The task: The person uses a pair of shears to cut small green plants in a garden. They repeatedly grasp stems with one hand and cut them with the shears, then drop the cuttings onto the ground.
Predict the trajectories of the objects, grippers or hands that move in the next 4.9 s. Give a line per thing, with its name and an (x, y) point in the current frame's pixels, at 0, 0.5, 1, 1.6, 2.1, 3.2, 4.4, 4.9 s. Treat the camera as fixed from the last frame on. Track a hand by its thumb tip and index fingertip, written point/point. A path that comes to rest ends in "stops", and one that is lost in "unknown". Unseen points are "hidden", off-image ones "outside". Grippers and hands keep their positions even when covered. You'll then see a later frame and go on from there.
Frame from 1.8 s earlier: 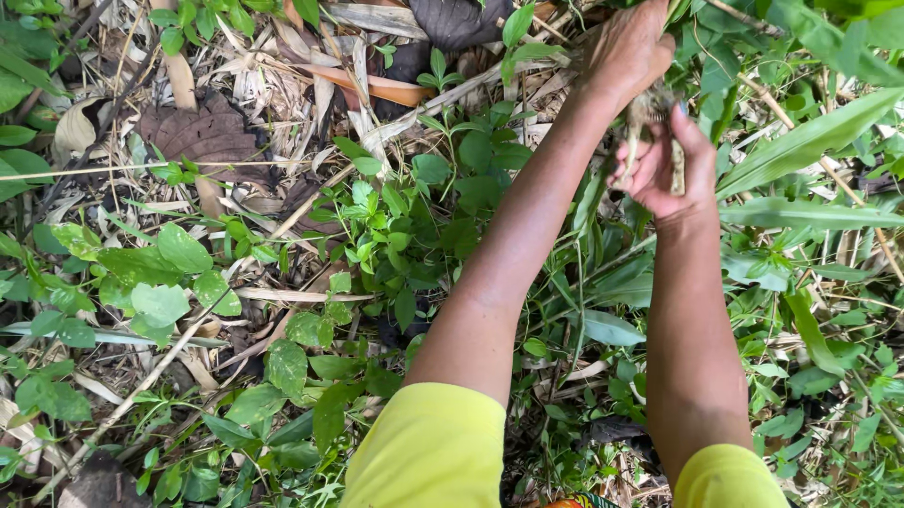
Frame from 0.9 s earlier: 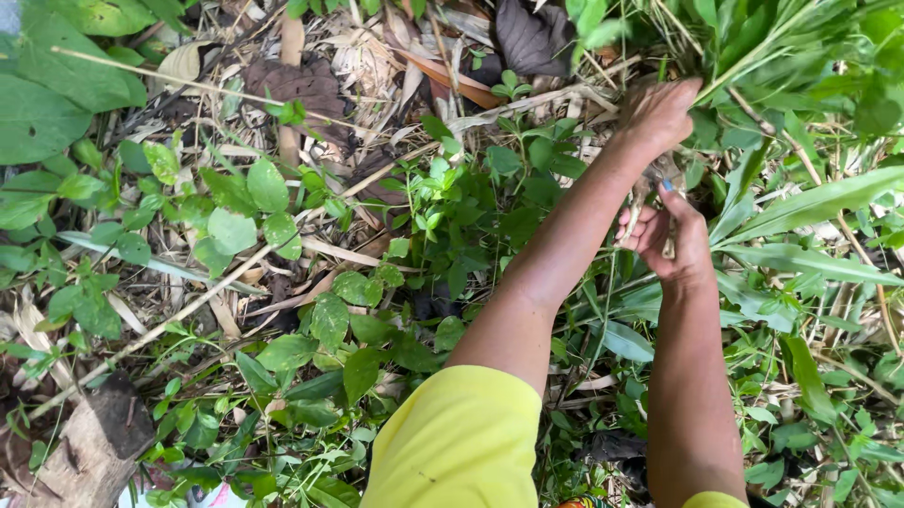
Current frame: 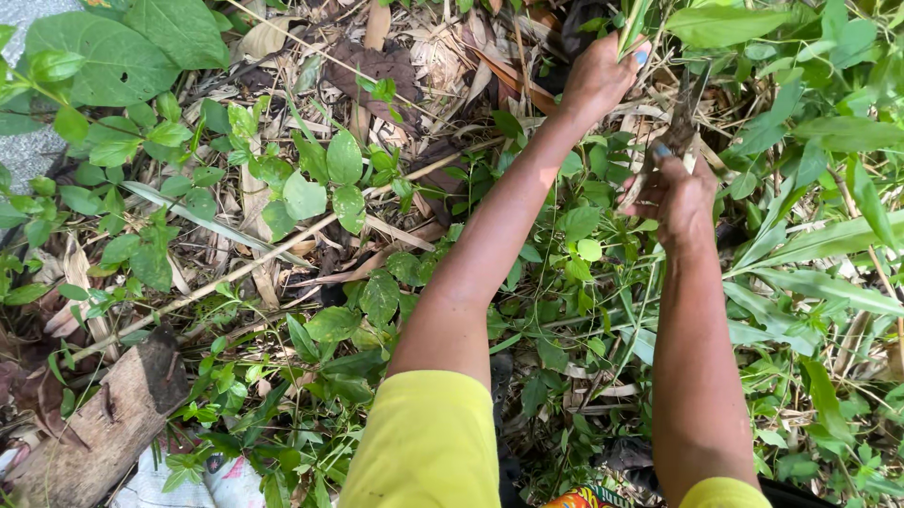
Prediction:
rusty pruning shears: (678, 134) (680, 129) (659, 129) (615, 120) (632, 102) (622, 84) (669, 120) (655, 114)
bunch of long-leaved green stalks: (643, 17) (647, 34) (644, 33) (536, 12) (528, 16) (531, 30) (444, 53) (430, 59)
left hand: (642, 53)/(644, 44) (634, 72)/(628, 84) (635, 81)/(637, 73) (561, 41)/(559, 37) (541, 45)/(536, 50) (544, 72)/(540, 82) (457, 117)/(449, 118) (449, 133)/(449, 134)
right hand: (663, 154)/(657, 146) (669, 134)/(663, 131) (650, 147)/(643, 137) (619, 149)/(608, 132) (636, 130)/(614, 127) (612, 75)/(606, 85) (665, 146)/(650, 150) (648, 137)/(640, 137)

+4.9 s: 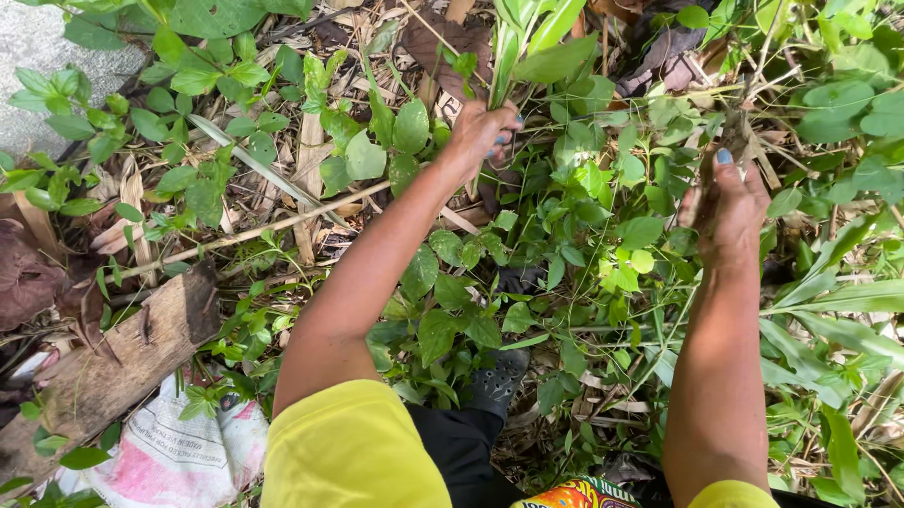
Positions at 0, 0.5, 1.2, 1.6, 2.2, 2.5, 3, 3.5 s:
rusty pruning shears: (733, 135) (704, 127) (674, 126) (678, 140) (678, 141) (666, 129) (547, 128) (411, 131)
bunch of long-leaved green stalks: (520, 40) (482, 37) (469, 26) (687, 25) (648, 33) (630, 26) (594, 19) (557, 53)
left hand: (513, 120)/(512, 121) (485, 99)/(487, 101) (448, 82)/(448, 60) (646, 84)/(647, 70) (596, 109)/(600, 103) (561, 105)/(566, 86) (492, 121)/(495, 89) (300, 98)/(301, 93)
right hand: (720, 158)/(712, 157) (696, 145)/(693, 149) (662, 150)/(661, 149) (666, 163)/(659, 169) (674, 166)/(667, 164) (657, 151)/(660, 172) (554, 158)/(543, 141) (425, 143)/(414, 142)

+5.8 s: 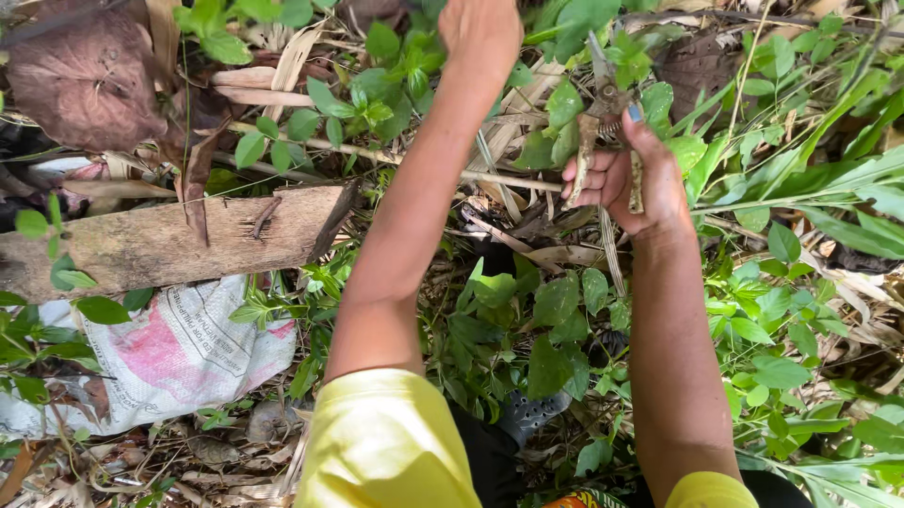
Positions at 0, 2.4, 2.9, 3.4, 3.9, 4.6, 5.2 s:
rusty pruning shears: (609, 110) (617, 141) (613, 180) (618, 195) (619, 195) (631, 187) (633, 174)
leafy green vine stem: hidden (570, 50) (591, 159) (602, 163) (597, 177) (591, 167) (594, 127)
left hand: (503, 9)/(501, 20) (532, 9)/outside (510, 173)/(531, 156) (543, 185)/(559, 153) (523, 174)/(553, 154) (523, 173)/(550, 143) (529, 118)/(536, 107)
right hand: (633, 111)/(591, 120) (617, 164)/(602, 166) (595, 183)/(594, 184) (619, 213)/(607, 192) (628, 222)/(612, 201) (629, 207)/(619, 202) (637, 190)/(626, 193)

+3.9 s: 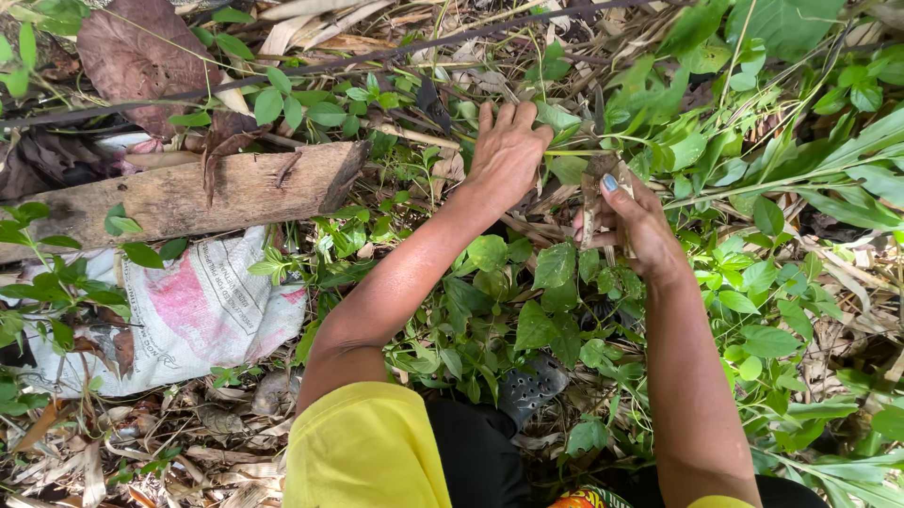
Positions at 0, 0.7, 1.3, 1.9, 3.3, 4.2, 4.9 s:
rusty pruning shears: (600, 164) (610, 155) (610, 142) (601, 121) (637, 120) (639, 123) (641, 128)
leafy green vine stem: (582, 152) (572, 143) (571, 105) (564, 96) (578, 38) (586, 58) (587, 59)
left hand: (515, 151)/(542, 133) (515, 150)/(538, 121) (519, 102)/(526, 92) (505, 97)/(511, 98) (542, 63)/(557, 9) (547, 98)/(549, 92) (547, 90)/(543, 79)
right hand: (608, 185)/(596, 172) (608, 171)/(602, 173) (613, 153)/(607, 162) (594, 129)/(588, 130) (640, 142)/(629, 142) (628, 137)/(630, 130) (630, 148)/(628, 142)

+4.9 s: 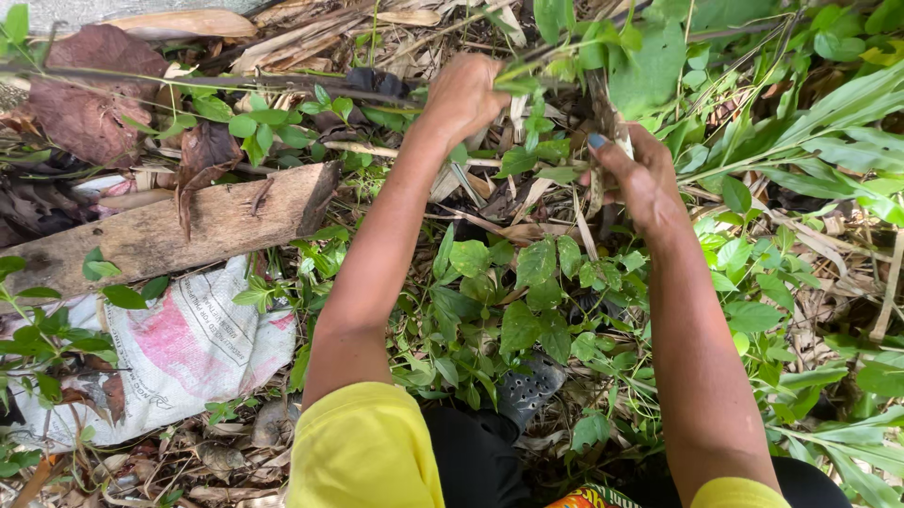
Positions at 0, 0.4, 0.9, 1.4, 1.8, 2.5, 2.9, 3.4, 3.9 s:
rusty pruning shears: (605, 121) (620, 122) (576, 164) (578, 171) (582, 168) (557, 151) (562, 136) (620, 161) (705, 186)
leafy green vine stem: (544, 61) (547, 93) (531, 132) (533, 151) (534, 143) (524, 141) (531, 146) (541, 49) outside
left hand: (512, 94)/(507, 83) (498, 123)/(509, 98) (460, 146)/(500, 130) (473, 143)/(493, 142) (486, 130)/(499, 130) (494, 135)/(502, 137) (493, 130)/(501, 134) (486, 58)/(500, 30) unknown
right hand: (596, 141)/(594, 136) (604, 138)/(611, 142) (574, 181)/(588, 150) (581, 195)/(574, 163) (580, 186)/(588, 151) (546, 154)/(560, 136) (546, 154)/(554, 152) (617, 192)/(607, 182) (700, 216)/(686, 213)

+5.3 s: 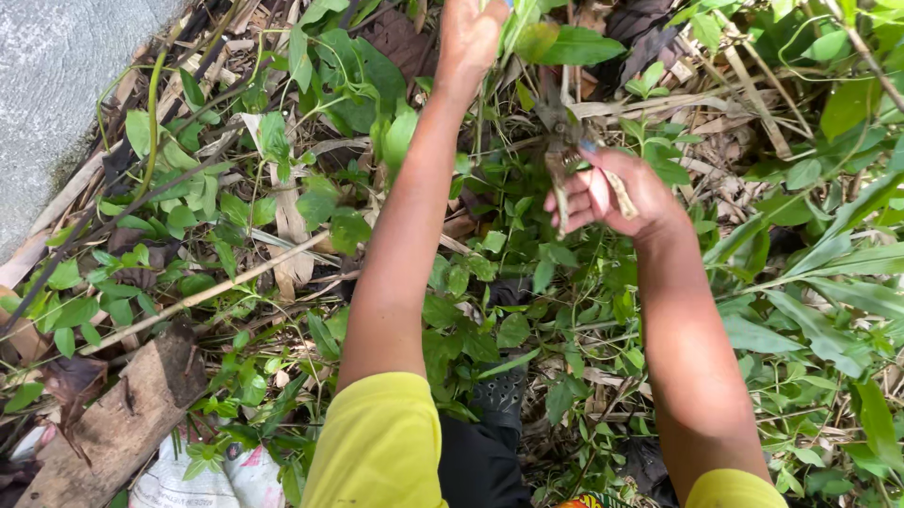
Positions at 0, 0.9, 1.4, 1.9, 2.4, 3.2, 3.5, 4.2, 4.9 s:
rusty pruning shears: (562, 134) (587, 155) (693, 197) (771, 235) (870, 274) outside outside outside (864, 441)
bunch of long-leaved green stalks: (525, 25) (562, 15) (636, 57) (718, 103) (699, 123) stops
thin leafy weed sprig: hidden hidden hidden hidden hidden hidden (802, 168) (812, 376) (846, 330)
left hand: (504, 0)/outside (525, 4)/outside (602, 55)/(586, 41) (677, 185)/(679, 144) (776, 266)/(825, 221) (826, 237)/(814, 230) (776, 198)/(770, 182) (785, 320)/(796, 335) (832, 280)/(824, 283)
right hand: (587, 149)/(557, 172) (593, 186)/(594, 184) (703, 230)/(678, 237) (776, 278)/(747, 240) (859, 308)/(838, 291) outside/(883, 316) outside (895, 491)/(875, 449) (857, 475)/(837, 431)

